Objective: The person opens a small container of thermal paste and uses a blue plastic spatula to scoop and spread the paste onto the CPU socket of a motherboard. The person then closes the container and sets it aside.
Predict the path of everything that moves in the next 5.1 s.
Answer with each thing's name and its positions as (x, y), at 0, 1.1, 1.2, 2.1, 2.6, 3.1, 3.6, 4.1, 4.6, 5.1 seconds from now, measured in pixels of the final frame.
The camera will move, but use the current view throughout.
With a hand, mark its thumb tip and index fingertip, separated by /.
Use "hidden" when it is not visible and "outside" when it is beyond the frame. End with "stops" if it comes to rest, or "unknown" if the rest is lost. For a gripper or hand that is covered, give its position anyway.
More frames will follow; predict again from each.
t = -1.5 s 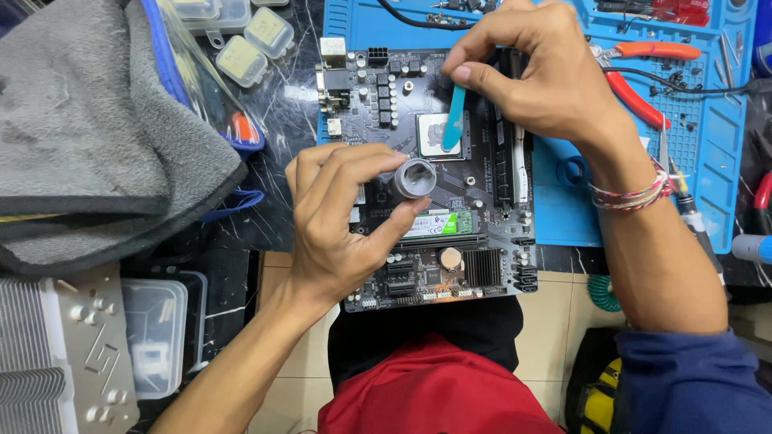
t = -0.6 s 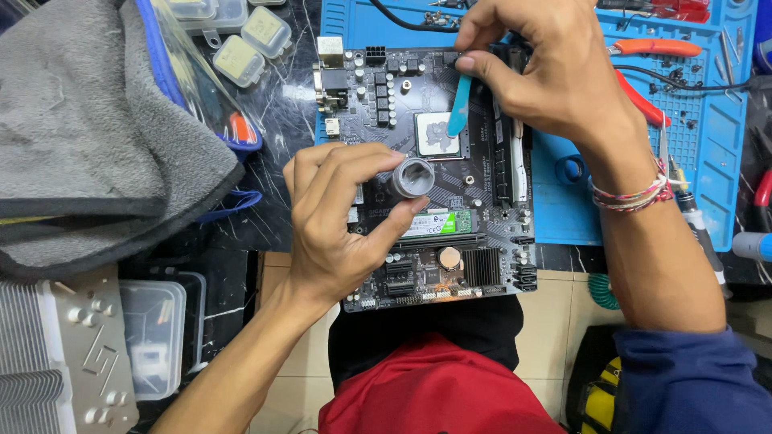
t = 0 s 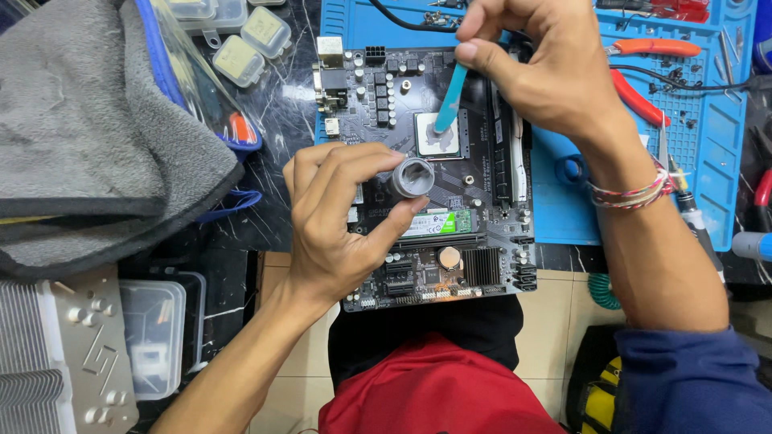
small grey thermal paste jar: (413, 180) (412, 178) (413, 179) (413, 179) (412, 179) (408, 173) (407, 174) (406, 173) (409, 164) (408, 164)
blue plastic spatula: (451, 96) (461, 88) (460, 88) (439, 83) (447, 88) (470, 127) (460, 134) (461, 124) (463, 104) (444, 117)
left hand: (422, 194)/(396, 165) (421, 195)/(396, 164) (421, 195)/(396, 164) (421, 194)/(396, 165) (422, 196)/(398, 165) (416, 189)/(393, 158) (418, 190)/(393, 159) (417, 188)/(394, 160) (411, 185)/(394, 150) (410, 183)/(391, 149)
right hand: (459, 45)/(466, 38) (475, 33)/(481, 30) (475, 30)/(485, 29) (452, 30)/(463, 22) (462, 30)/(475, 23) (514, 69)/(558, 56) (491, 85)/(530, 87) (487, 56)/(523, 52) (472, 50)/(495, 37) (450, 68)/(467, 62)

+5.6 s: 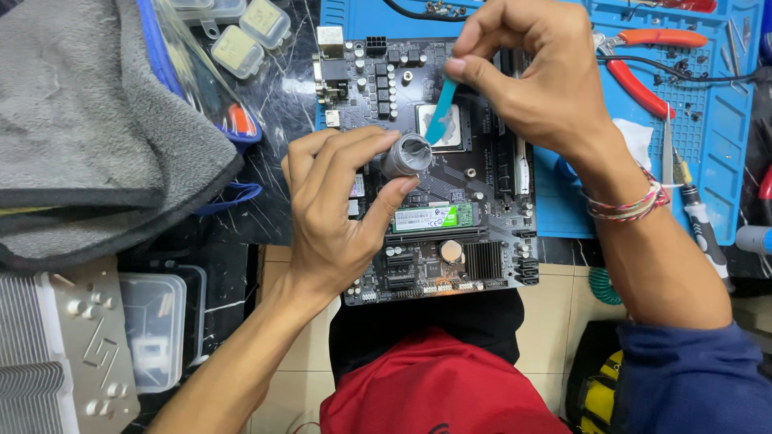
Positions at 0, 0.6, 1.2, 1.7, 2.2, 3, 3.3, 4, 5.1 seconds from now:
blue plastic spatula: (442, 110) (452, 98) (449, 92) (455, 90) (464, 79) (446, 97) (456, 106) (465, 102) (463, 81)
right hand: (448, 60)/(463, 57) (460, 44)/(479, 36) (457, 35)/(477, 30) (465, 33)/(481, 27) (474, 21)/(494, 29) (451, 42)/(468, 37) (460, 53)/(472, 43) (465, 51)/(478, 41) (480, 22)/(501, 30)

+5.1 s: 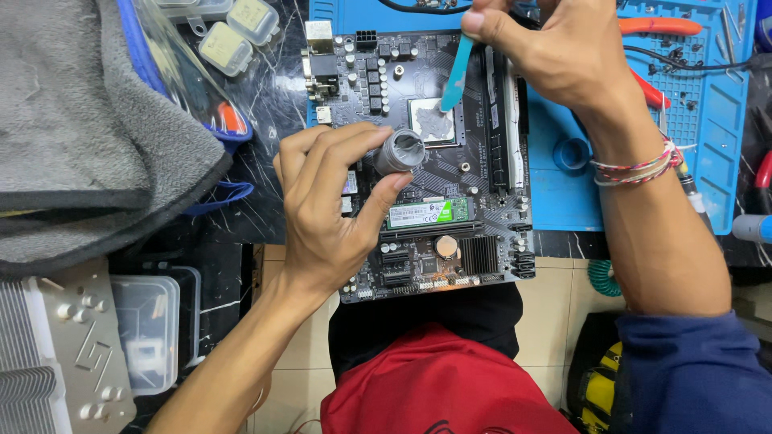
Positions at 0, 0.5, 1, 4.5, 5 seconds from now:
blue plastic spatula: (456, 74) (439, 80) (436, 72) (455, 77) (447, 74)
right hand: (471, 13)/(493, 21) (448, 18)/(470, 26) (447, 12)/(467, 22) (458, 22)/(471, 22) unknown

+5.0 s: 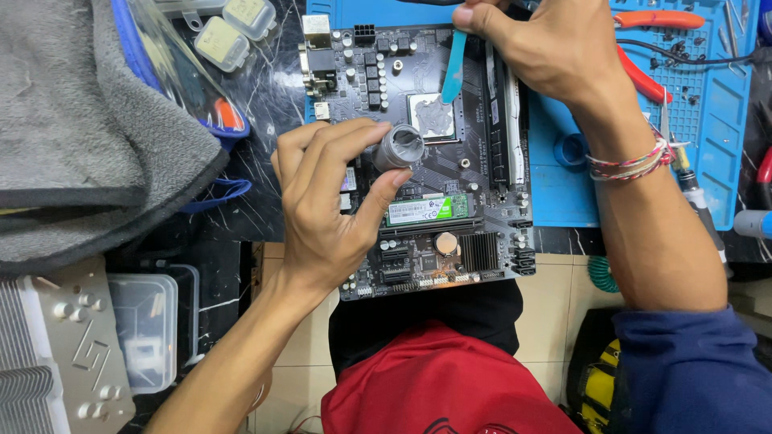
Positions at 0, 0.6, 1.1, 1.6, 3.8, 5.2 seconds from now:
small grey thermal paste jar: (401, 147) (401, 147) (400, 147) (402, 147) (402, 148) (549, 171)
blue plastic spatula: (446, 70) (436, 66) (430, 68) (453, 84) (481, 52) (647, 145)
left hand: (405, 169)/(384, 133) (404, 167)/(385, 135) (406, 168)/(386, 133) (406, 169)/(385, 134) (404, 168)/(385, 134) (540, 202)/(543, 148)

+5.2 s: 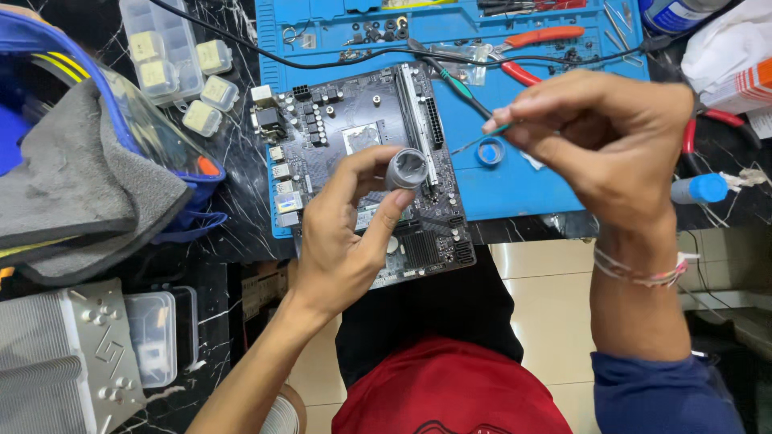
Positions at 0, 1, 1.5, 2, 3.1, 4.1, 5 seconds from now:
small grey thermal paste jar: (407, 170) (409, 198) (408, 199) (407, 198) (615, 105) (646, 84) (638, 85)
blue plastic spatula: (480, 140) (454, 211) (444, 208) (493, 166) (687, 94) (692, 51) (678, 56)
left hand: (405, 194)/(399, 154) (420, 220)/(401, 182) (420, 220)/(398, 184) (420, 219)/(397, 183) (608, 127)/(625, 79) (637, 103)/(667, 35) (639, 100)/(655, 30)
right hand: (503, 122)/(518, 110) (505, 256)/(479, 229) (516, 222)/(477, 216) (507, 186)/(518, 165) (704, 115)/(708, 108) (701, 83)/(703, 71) (691, 80)/(699, 71)

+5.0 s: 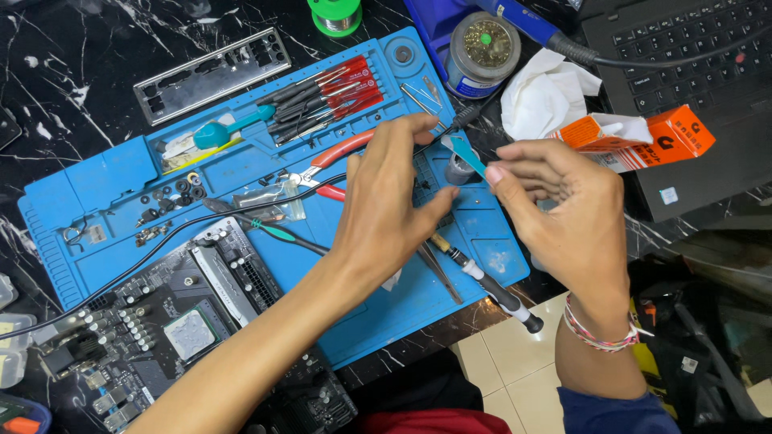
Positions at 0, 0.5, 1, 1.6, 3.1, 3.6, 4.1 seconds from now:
small grey thermal paste jar: (460, 170) (460, 170) (460, 170) hidden (473, 170) (509, 149) (495, 156)
blue plastic spatula: (468, 154) (461, 170) (461, 170) (475, 161) (521, 145) (562, 145) (554, 146)
round blue jar cap: hidden hidden (283, 377) (464, 194) (490, 154) (533, 131) (518, 137)
left hand: (454, 197)/(438, 129) (391, 272)/(379, 287) (305, 344)/(313, 308) (459, 211)/(459, 178) (470, 182)/(476, 145) (511, 160)/(528, 117) (507, 160)/(512, 127)
right hand: (492, 172)/(499, 156) (433, 241)/(436, 250) (343, 315)/(324, 287) (485, 192)/(511, 154) (536, 171)/(552, 170) (573, 171)/(587, 172) (568, 172)/(579, 174)

